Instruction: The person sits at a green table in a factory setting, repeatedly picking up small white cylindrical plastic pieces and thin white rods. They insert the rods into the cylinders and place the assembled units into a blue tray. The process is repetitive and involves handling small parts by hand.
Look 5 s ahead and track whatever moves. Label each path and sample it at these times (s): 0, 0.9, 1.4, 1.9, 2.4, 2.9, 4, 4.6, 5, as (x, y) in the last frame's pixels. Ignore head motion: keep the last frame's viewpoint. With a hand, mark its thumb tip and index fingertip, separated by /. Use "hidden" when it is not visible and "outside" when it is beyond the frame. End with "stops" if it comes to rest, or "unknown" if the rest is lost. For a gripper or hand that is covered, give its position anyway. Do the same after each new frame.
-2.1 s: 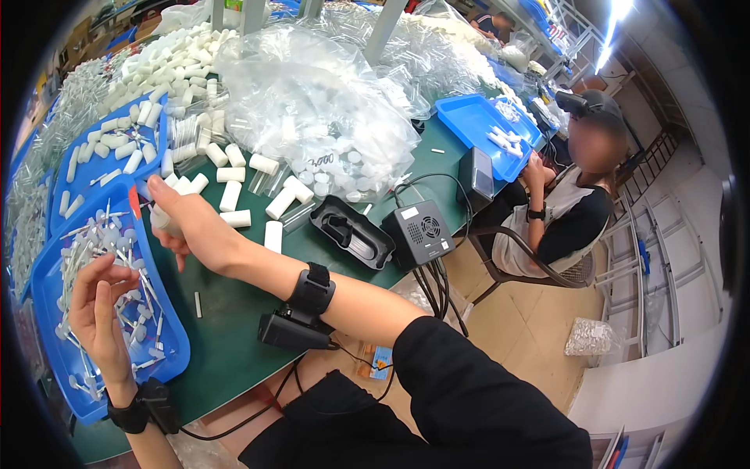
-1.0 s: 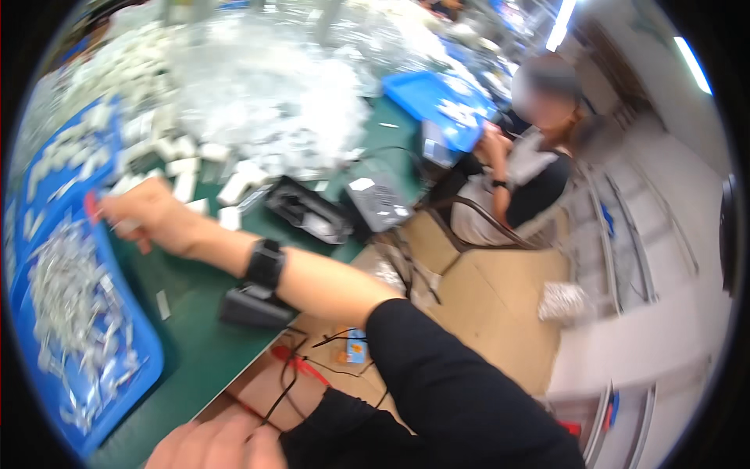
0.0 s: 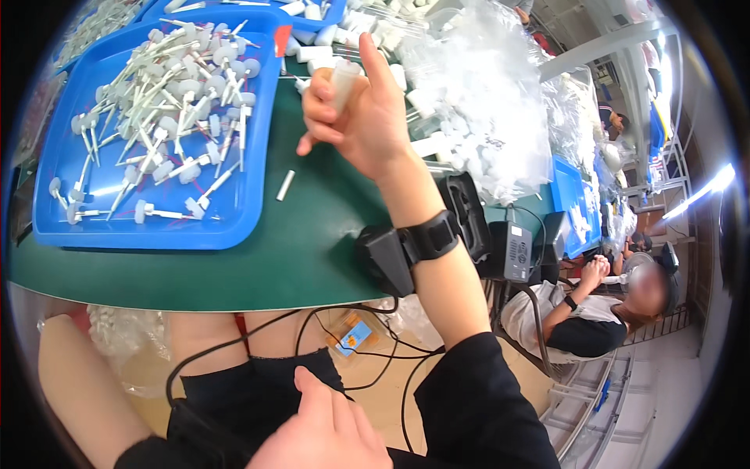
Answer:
white cylinder assembly with translucent cap: (341, 86) (318, 100) (302, 100) (293, 111) (294, 120) hidden hidden hidden hidden
thin white rod with translucent cap: hidden hidden hidden hidden hidden hidden hidden (263, 115) (271, 92)
left hand: (336, 454)/(332, 428) (290, 86)/(304, 79) (295, 91)/(309, 90) (287, 105)/(301, 83) (287, 111)/(309, 89) unknown
right hand: (374, 36)/(333, 98) (344, 64)/(317, 116) (367, 34)/(260, 98) (316, 59)/(279, 133) (342, 57)/(265, 143) (400, 45)/(356, 52) (373, 51)/(373, 47) (275, 96)/(278, 86) (336, 53)/(342, 36)

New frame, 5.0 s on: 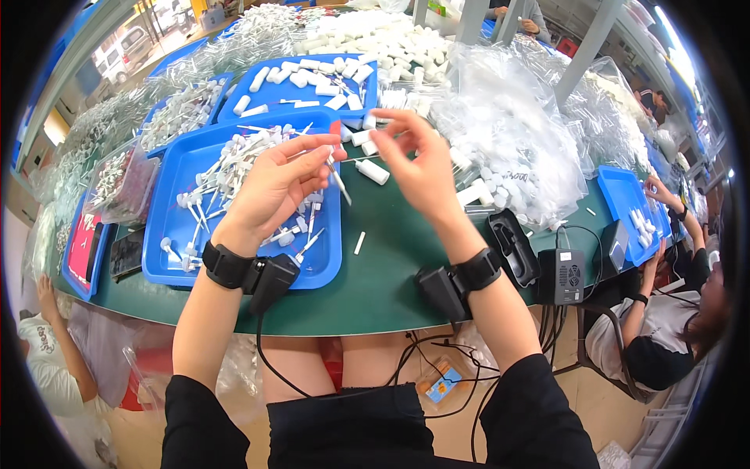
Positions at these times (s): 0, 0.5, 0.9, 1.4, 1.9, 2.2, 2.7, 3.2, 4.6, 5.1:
thin white rod with translucent cap: (336, 177) (341, 164) (345, 160) (330, 148) (326, 145) (330, 155) (330, 161) (329, 171) hidden hidden
white plastic cylinder: hidden hidden (422, 133) (371, 147) (375, 154) (373, 147) (357, 159) (348, 168) (340, 156) (341, 148)
white cylinder with protruding rod: (373, 171) (381, 150) (353, 197) stops
left hand: (323, 147)/(338, 142) (310, 161)/(319, 144) (309, 156)/(317, 140) (306, 151)/(307, 134) (306, 151)/(305, 136) (317, 170)/(313, 148) (326, 175)/(323, 153) (328, 185)/(324, 164) (326, 157)/(333, 139) (327, 156)/(332, 144)
right hand: (375, 138)/(376, 123) (390, 162)/(406, 157) (422, 154)/(426, 137) (369, 160)/(373, 136) (372, 167)/(367, 146) (374, 159)/(369, 140) (374, 162)/(372, 136) (366, 168)/(357, 159) (404, 127)/(399, 114) (393, 145)/(384, 130)

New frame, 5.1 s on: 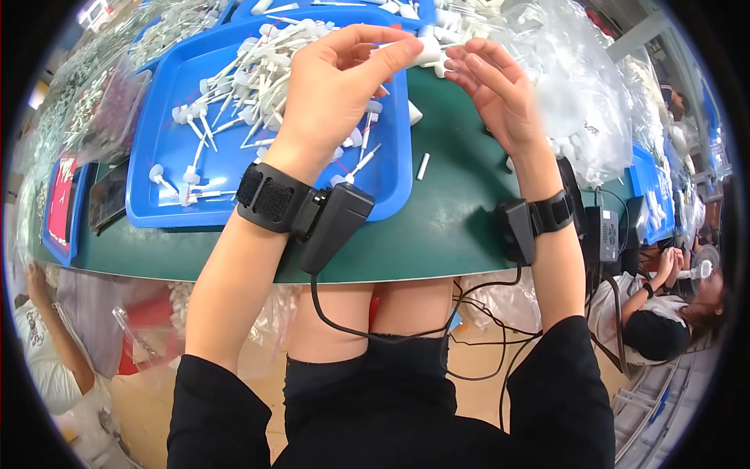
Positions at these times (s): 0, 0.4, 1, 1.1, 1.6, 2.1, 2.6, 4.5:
thin white rod with translucent cap: hidden (389, 56) (398, 63) (404, 57) (413, 51) (384, 47) (370, 39) (397, 72)
white plastic cylinder: (424, 49) (420, 57) (424, 67) (429, 63) (440, 56) (416, 49) (403, 39) (425, 76)
clear plastic tube: (455, 56) (457, 55) (436, 68) (439, 64) (447, 58) (447, 53) (497, 45) (450, 82)
left hand: (410, 53)/(407, 44) (424, 71)/(409, 49) (428, 76)/(422, 59) (423, 65)/(419, 49) (378, 30)/(398, 39) (411, 57)/(408, 34) (401, 49)/(395, 30) (394, 79)/(396, 61)
right hand: (477, 61)/(463, 44) (499, 67)/(466, 53) (448, 77)/(416, 70) (455, 69)/(424, 61) (460, 67)/(438, 51) (494, 54)/(469, 55) (488, 58)/(491, 32) (427, 92)/(425, 68)

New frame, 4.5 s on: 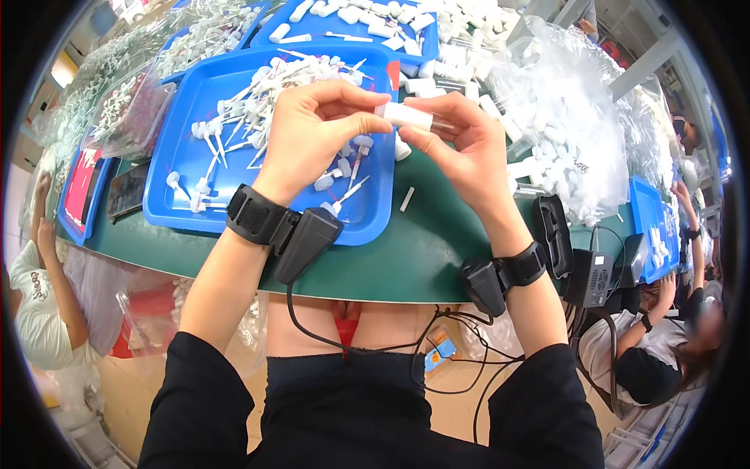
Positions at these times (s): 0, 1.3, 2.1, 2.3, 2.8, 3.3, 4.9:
white plastic cylinder: (408, 116) (405, 118) (410, 122) (415, 112) (404, 123) (364, 98) hidden
clear plastic tube: (431, 122) (409, 121) (414, 123) (418, 114) (406, 125) (366, 100) hidden
left hand: (380, 119)/(382, 101) (377, 117)/(382, 92) (372, 116)/(385, 100) (379, 111)/(389, 89) (368, 118)/(377, 98) (322, 94)/(332, 83) unknown
right hand: (408, 132)/(409, 108) (397, 133)/(402, 107) (405, 134)/(408, 104) (414, 125)/(414, 93) (405, 131)/(405, 98) (367, 102)/(373, 107) (457, 79)/(453, 117)

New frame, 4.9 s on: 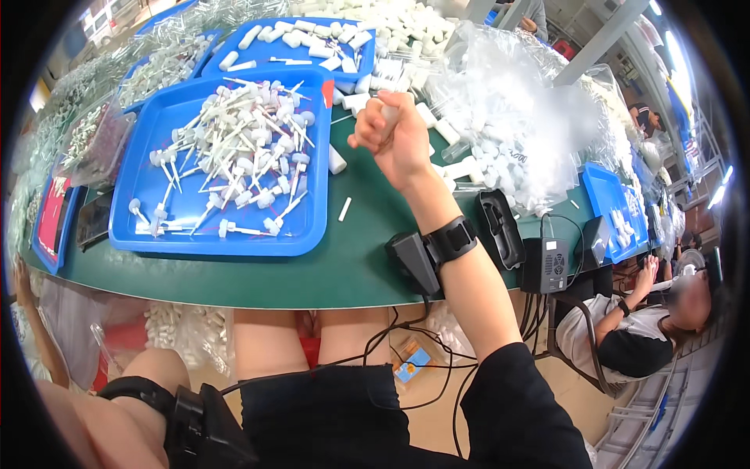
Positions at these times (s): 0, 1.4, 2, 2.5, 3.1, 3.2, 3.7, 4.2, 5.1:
thin white rod with translucent cap: hidden (324, 124) (202, 256) (70, 310) hidden hidden hidden hidden hidden
white plastic cylinder: hidden (323, 138) (229, 279) (87, 320) hidden hidden hidden hidden hidden
clear plastic tube: hidden (323, 141) (238, 286) (92, 323) hidden hidden hidden hidden hidden
small black fan-vented box with cables: (545, 265) (545, 265) (545, 265) (482, 304) (441, 325) (440, 322) (466, 333) (568, 354) (581, 186)
right hand: (386, 90)/(385, 126) (396, 79)/(304, 119) (391, 89)/(352, 122) (463, 250)/(461, 257) (428, 342)/(437, 350) (417, 347)/(424, 354) (461, 360)/(459, 369) (567, 391)/(561, 399) (605, 226)/(612, 237)

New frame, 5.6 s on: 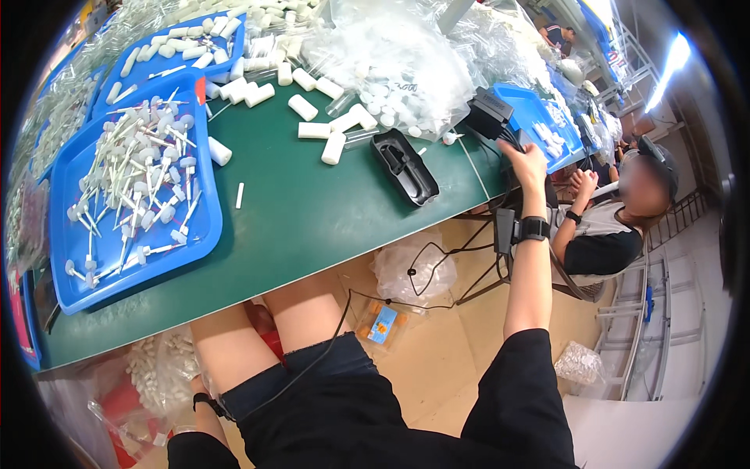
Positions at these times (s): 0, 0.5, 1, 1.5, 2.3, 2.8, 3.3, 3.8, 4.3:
small black fan-vented box with cables: (489, 114) (462, 108) (449, 110) (416, 100) stops
gray power bank: hidden hidden (486, 128) (454, 118) (454, 128) stops
white plastic cylinder: hidden hidden hidden hidden (299, 130) (299, 130) (261, 80) (248, 79) (222, 114)
left hand: (202, 368)/(206, 370) (209, 366)/(214, 367) (208, 371)/(215, 375) (198, 364)/(199, 363) (215, 404)/(201, 378) (141, 199)/(161, 175) (103, 116)/(108, 107) (120, 134)/(121, 129) (136, 140)/(131, 136)
right hand: (501, 146)/(518, 153) (478, 149)/(497, 140) (457, 155)/(476, 142) (425, 160)/(458, 147) (375, 387)/(380, 377) (299, 153)/(308, 141) (258, 82)/(272, 80) (221, 105)/(235, 86) (215, 123)/(218, 113)

